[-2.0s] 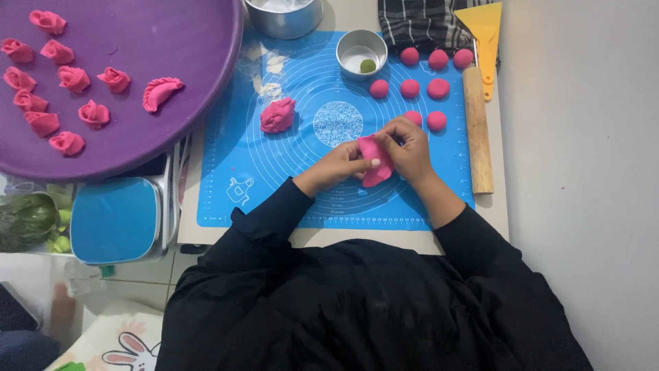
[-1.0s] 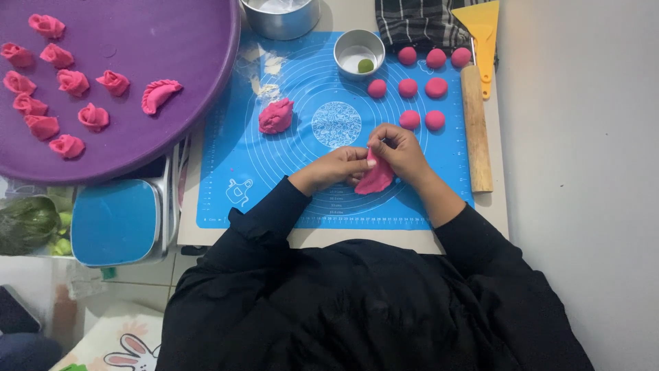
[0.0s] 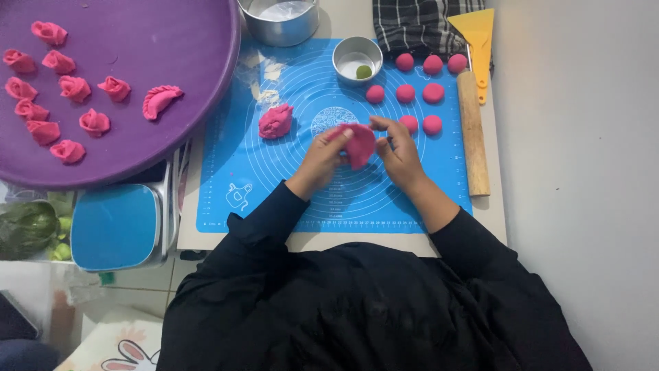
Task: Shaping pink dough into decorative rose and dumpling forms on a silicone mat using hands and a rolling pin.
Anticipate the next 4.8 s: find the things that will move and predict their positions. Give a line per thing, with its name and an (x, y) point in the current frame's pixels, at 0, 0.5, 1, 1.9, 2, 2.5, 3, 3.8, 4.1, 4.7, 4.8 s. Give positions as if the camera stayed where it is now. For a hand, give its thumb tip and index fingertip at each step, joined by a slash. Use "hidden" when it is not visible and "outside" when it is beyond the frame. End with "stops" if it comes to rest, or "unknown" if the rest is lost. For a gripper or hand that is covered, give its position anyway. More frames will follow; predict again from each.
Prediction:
pink dough dumpling: (357, 143) (347, 123) (332, 98) (340, 118) (340, 115) (343, 122) (351, 123) (355, 147) stops
left hand: (354, 131)/(358, 127) (342, 120)/(346, 119) (334, 98)/(331, 94) (353, 125)/(350, 107) (350, 125)/(346, 108) (346, 129)/(346, 124) (351, 123)/(350, 113) (357, 138)/(355, 138) (354, 133)/(355, 136) stops
right hand: (379, 141)/(371, 117) (362, 135)/(369, 147) (351, 113)/(354, 127) (357, 111)/(361, 138) (355, 112)/(361, 136) (359, 109)/(348, 101) (361, 101)/(342, 103) (345, 120)/(347, 125) stops

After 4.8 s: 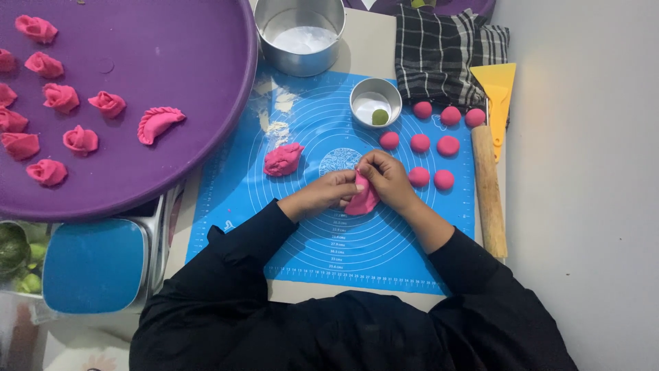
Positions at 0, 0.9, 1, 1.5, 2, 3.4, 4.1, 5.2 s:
left hand: (364, 188)/(370, 186) (352, 171)/(365, 177) (353, 168)/(366, 173) (347, 161)/(367, 174) (353, 164)/(361, 175) (361, 174)/(364, 183) (348, 161)/(360, 169) (361, 170)/(369, 176)
right hand: (357, 165)/(359, 171) (360, 162)/(358, 164) (358, 165)/(357, 162) (357, 167)/(355, 164) (370, 151)/(354, 160) (358, 163)/(358, 170) (360, 165)/(360, 160) (354, 168)/(353, 164)

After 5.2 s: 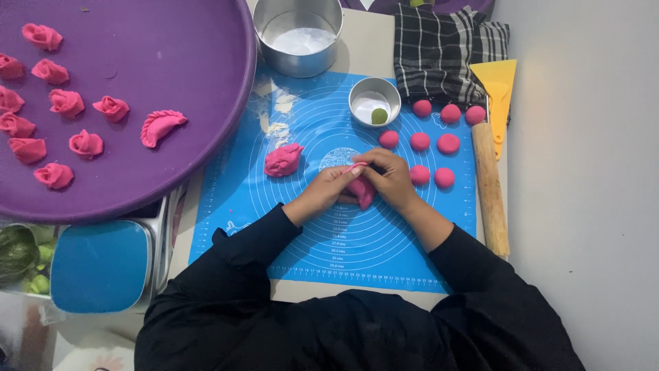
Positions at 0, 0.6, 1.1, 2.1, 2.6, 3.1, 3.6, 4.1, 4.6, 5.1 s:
pink dough dumpling: (360, 188) (359, 184) (360, 188) (358, 182) (352, 178) (358, 185) (358, 179) (355, 174) (357, 183) (355, 179)
left hand: (361, 169)/(369, 175) (354, 166)/(365, 168) (362, 174)/(368, 168) (354, 163)/(365, 171) (344, 155)/(363, 166) (364, 177)/(367, 180) (359, 166)/(366, 169) (354, 162)/(363, 166) (357, 173)/(362, 174) (358, 164)/(365, 169)

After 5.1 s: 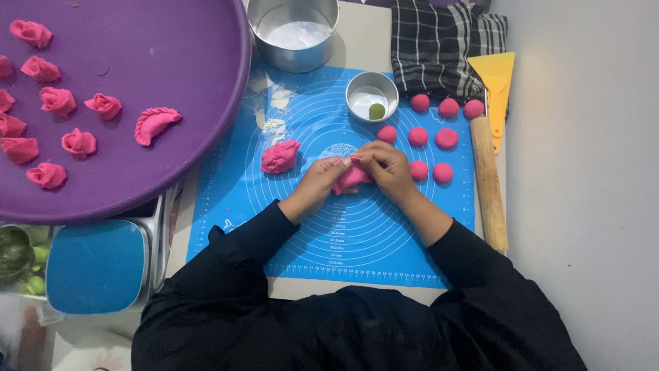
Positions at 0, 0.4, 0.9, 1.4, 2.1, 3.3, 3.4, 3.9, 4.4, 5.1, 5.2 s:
left hand: (355, 160)/(363, 164) (353, 158)/(363, 152) (357, 166)/(361, 150) (356, 162)/(362, 171) (355, 162)/(355, 174) (348, 158)/(352, 159) (349, 159)/(352, 162) (354, 161)/(348, 176) (352, 161)/(352, 170) stops

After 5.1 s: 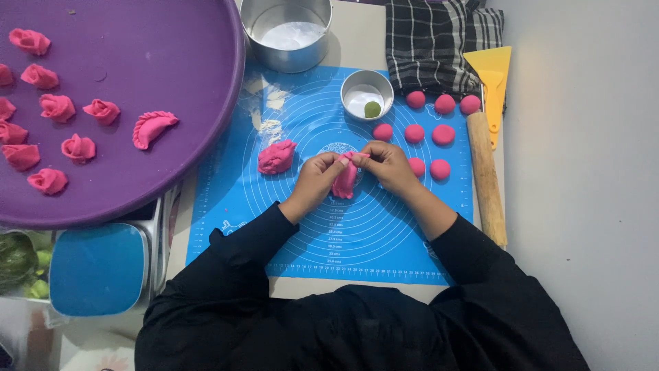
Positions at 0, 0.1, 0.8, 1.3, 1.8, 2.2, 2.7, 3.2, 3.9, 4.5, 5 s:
pink dough dumpling: (345, 176) (344, 176) (343, 174) (319, 155) (187, 97) (189, 85) (182, 89) stops
pink dough ball: (382, 132) (382, 132) (382, 132) (382, 132) (382, 132) (382, 132) (382, 132) (382, 134) (359, 164) (356, 198) (355, 199)
wooden rolling pin: (486, 178) (486, 178) (486, 178) (486, 178) (486, 178) (486, 178) (486, 178) (486, 178) (486, 178) (490, 179) (489, 153)
left hand: (347, 160)/(350, 168) (346, 158)/(348, 165) (333, 154)/(338, 167) (322, 141)/(326, 138) (181, 108)/(193, 92) (192, 91)/(189, 71) (290, 103)/(289, 76) (348, 152)/(351, 136) (369, 204)/(357, 162) (353, 246)/(331, 185) (362, 205)/(355, 186)
right hand: (351, 159)/(356, 165) (349, 156)/(353, 165) (350, 161)/(352, 159) (371, 141)/(357, 133) (362, 149)/(352, 141) (361, 150)/(352, 142) (344, 171)/(353, 173) (374, 143)/(379, 118) (356, 168)/(357, 155) (462, 186)/(487, 165) (481, 194)/(508, 168)

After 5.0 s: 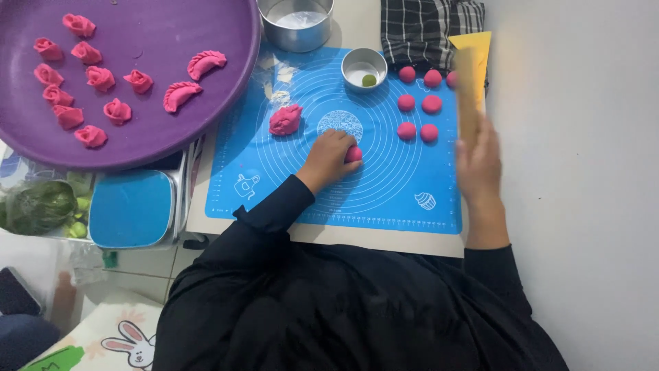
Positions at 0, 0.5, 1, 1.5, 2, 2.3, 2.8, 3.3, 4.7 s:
wooden rolling pin: (468, 108) (348, 152) (354, 151) (352, 153) (351, 161) (350, 164) (354, 145) (354, 156) (353, 145)
left hand: (360, 163)/(354, 146) (328, 139)/(331, 118) (328, 137)/(328, 102) (327, 145)/(324, 112) (330, 166)/(321, 139) (329, 164)/(321, 138) (331, 130)/(324, 94) (340, 143)/(318, 113) (342, 123)/(328, 91)
right hand: (460, 139)/(483, 115) (368, 166)/(356, 144) (372, 132)/(376, 104) (369, 133)/(370, 110) (365, 160)/(370, 139) (364, 161)/(369, 146) (371, 131)/(375, 105) (370, 146)/(374, 122) (366, 121)/(380, 90)

